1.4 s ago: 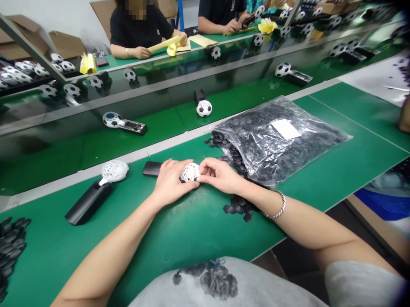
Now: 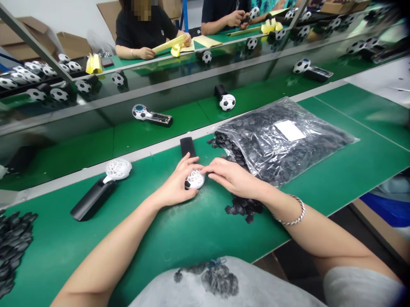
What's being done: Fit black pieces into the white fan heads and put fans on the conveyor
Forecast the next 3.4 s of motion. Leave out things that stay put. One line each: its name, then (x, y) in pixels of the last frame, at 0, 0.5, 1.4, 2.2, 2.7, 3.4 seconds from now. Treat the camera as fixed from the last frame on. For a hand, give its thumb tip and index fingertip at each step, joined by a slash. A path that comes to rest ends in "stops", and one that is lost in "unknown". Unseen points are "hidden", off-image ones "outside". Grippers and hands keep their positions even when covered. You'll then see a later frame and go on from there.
left hand: (194, 190)/(205, 170) (206, 189)/(206, 170) (207, 190)/(202, 172) (192, 183)/(196, 163) (192, 184)/(195, 162) (197, 186)/(199, 166)
right hand: (211, 175)/(202, 175) (204, 180)/(203, 181) (216, 160)/(217, 160) (218, 160)/(219, 162) (207, 176)/(204, 173) (202, 178)/(200, 179)

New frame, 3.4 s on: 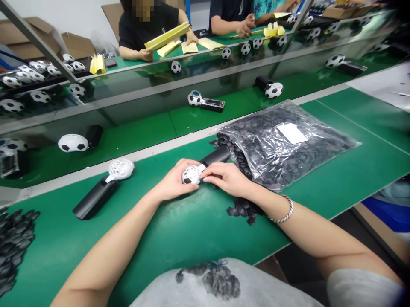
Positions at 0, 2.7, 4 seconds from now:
soccer-ball fan with black handle: (199, 170) (206, 96) (206, 96)
soccer-ball fan with black handle: (79, 141) (131, 128) (176, 163)
left hand: (199, 187)/(201, 167) (146, 135)/(139, 120) (185, 163)/(175, 155)
right hand: (204, 178)/(202, 180) (229, 196)/(223, 185) (211, 178)/(205, 178)

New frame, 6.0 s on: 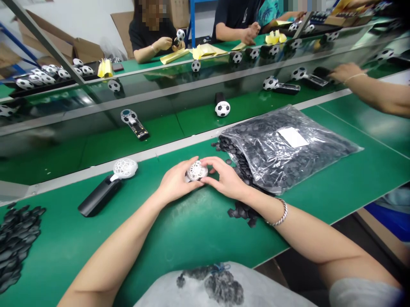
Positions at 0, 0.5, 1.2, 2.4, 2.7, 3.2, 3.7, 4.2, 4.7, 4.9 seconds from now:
small black pentagon piece: hidden (224, 167) (214, 175) (210, 182) (206, 184) (205, 183) (205, 185) hidden hidden hidden
left hand: (202, 182)/(199, 158) (200, 187)/(200, 161) (186, 180)/(205, 164) (209, 190)/(204, 162) (209, 191)/(203, 162) (208, 189)/(204, 163) (208, 190)/(205, 167) (201, 195)/(210, 173) (207, 194)/(211, 171) (209, 189)/(210, 168)
right hand: (202, 179)/(199, 166) (220, 170)/(221, 168) (217, 176)/(212, 175) (213, 182)/(209, 182) (207, 184)/(206, 185) (207, 183)/(209, 185) (211, 174)/(209, 167) (228, 166)/(225, 167) (213, 183)/(212, 183) (210, 182)/(209, 184)

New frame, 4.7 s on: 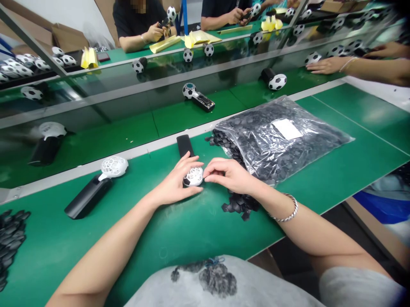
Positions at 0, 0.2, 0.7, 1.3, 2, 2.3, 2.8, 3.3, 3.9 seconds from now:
left hand: (201, 191)/(204, 166) (203, 186)/(203, 164) (201, 183)/(204, 168) (193, 182)/(192, 159) (187, 182)/(196, 164) (187, 183)/(197, 165) (196, 182)/(197, 165) stops
right hand: (206, 179)/(205, 179) (204, 179)/(203, 180) (198, 179)/(203, 178) (225, 174)/(221, 171) (210, 170)/(203, 172) (201, 177)/(196, 181) (197, 177)/(197, 178) (195, 178)/(197, 176) (196, 176)/(198, 170)

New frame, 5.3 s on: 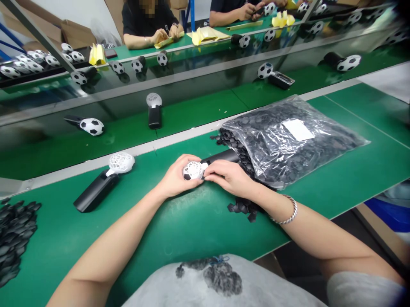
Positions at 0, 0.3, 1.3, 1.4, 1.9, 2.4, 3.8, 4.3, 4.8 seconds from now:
soccer-ball fan with black handle: (202, 167) (201, 167) (180, 132) (161, 108) stops
soccer-ball fan with black handle: (154, 108) (154, 108) (154, 108) (154, 108) (186, 97) (195, 92) (196, 167) (199, 165) (196, 170)
left hand: (201, 181)/(200, 162) (201, 180)/(202, 162) (179, 145)/(174, 129) (161, 122)/(152, 109) (192, 108)/(178, 101) (202, 106)/(190, 102) (204, 176)/(202, 152) (204, 176)/(202, 154) (188, 176)/(204, 156)
right hand: (207, 176)/(205, 178) (204, 176)/(203, 178) (218, 169)/(220, 161) (225, 174)/(223, 165) (218, 173)/(217, 173) (212, 173)/(211, 175) (206, 172)/(210, 173) (208, 166)/(208, 158) (235, 151)/(231, 149)

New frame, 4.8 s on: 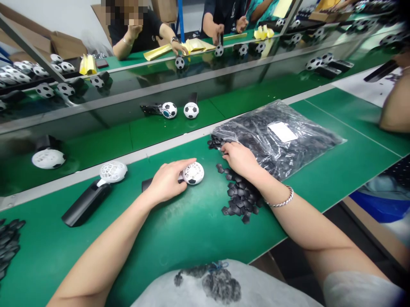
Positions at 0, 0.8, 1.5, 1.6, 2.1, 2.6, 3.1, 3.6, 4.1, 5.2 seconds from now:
soccer-ball fan with black handle: (187, 176) (183, 173) (183, 172) (183, 171) (184, 171) (184, 171) (188, 170) (191, 172) (191, 171) (195, 169)
small black pentagon piece: (192, 182) (184, 181) hidden hidden hidden hidden hidden hidden hidden hidden
small black pentagon piece: hidden hidden hidden hidden hidden hidden (217, 167) (206, 174) (198, 183) (188, 182)
left hand: (181, 182)/(197, 161) (192, 186)/(195, 161) (198, 186)/(194, 163) (198, 186)/(194, 163) (199, 184)/(193, 163) (197, 184)/(194, 163) (197, 189)/(196, 165) (194, 192)/(201, 171) (202, 190)/(202, 168) (196, 186)/(199, 167)
right hand: (226, 155)/(223, 152) (200, 179)/(201, 180) (196, 181)/(201, 179) (196, 180)/(201, 179) (195, 180)/(197, 169) (195, 177)/(191, 164) (220, 171)/(217, 169) (207, 176)/(202, 174) (200, 182)/(198, 184) (225, 162)/(221, 163)

